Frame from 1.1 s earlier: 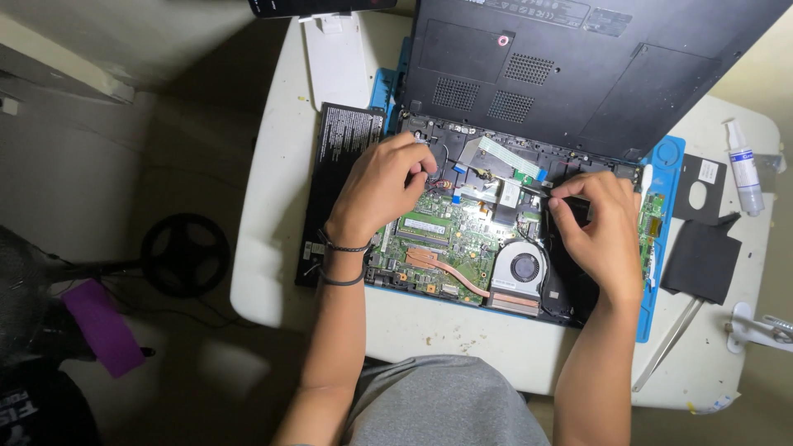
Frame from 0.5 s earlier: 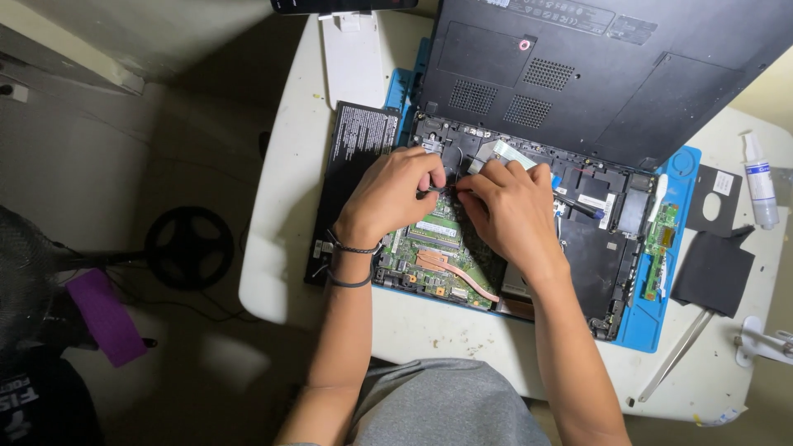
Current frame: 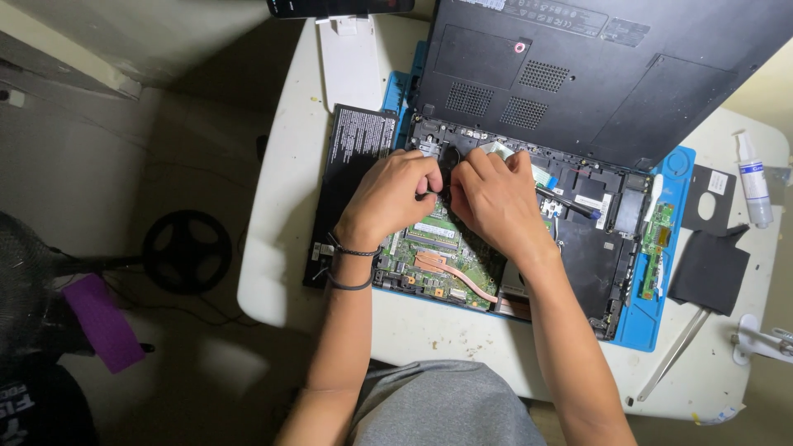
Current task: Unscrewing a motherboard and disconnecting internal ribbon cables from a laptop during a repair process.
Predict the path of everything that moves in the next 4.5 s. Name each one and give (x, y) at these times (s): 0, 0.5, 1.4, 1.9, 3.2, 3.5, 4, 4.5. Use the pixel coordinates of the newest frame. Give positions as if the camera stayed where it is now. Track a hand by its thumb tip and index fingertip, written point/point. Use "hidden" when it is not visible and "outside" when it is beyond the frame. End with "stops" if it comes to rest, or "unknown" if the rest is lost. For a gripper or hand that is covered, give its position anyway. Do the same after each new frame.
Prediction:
small screwdriver with blue cap: (565, 202) (565, 202) (565, 202) (565, 202) (566, 195) (573, 198) (556, 195) (547, 190)
left hand: (428, 194)/(429, 193) (429, 192)/(429, 193) (430, 201)/(434, 174) (431, 201)/(433, 176) (434, 166)/(442, 165) (488, 180)/(499, 141) (462, 186)/(465, 192) (446, 191)/(464, 193)
right hand: (455, 186)/(465, 185) (469, 185)/(468, 178) (455, 184)/(463, 185) (455, 190)/(466, 190) (569, 195)/(575, 194) (580, 199)/(578, 195) (561, 185)/(577, 181) (591, 185)/(588, 175)

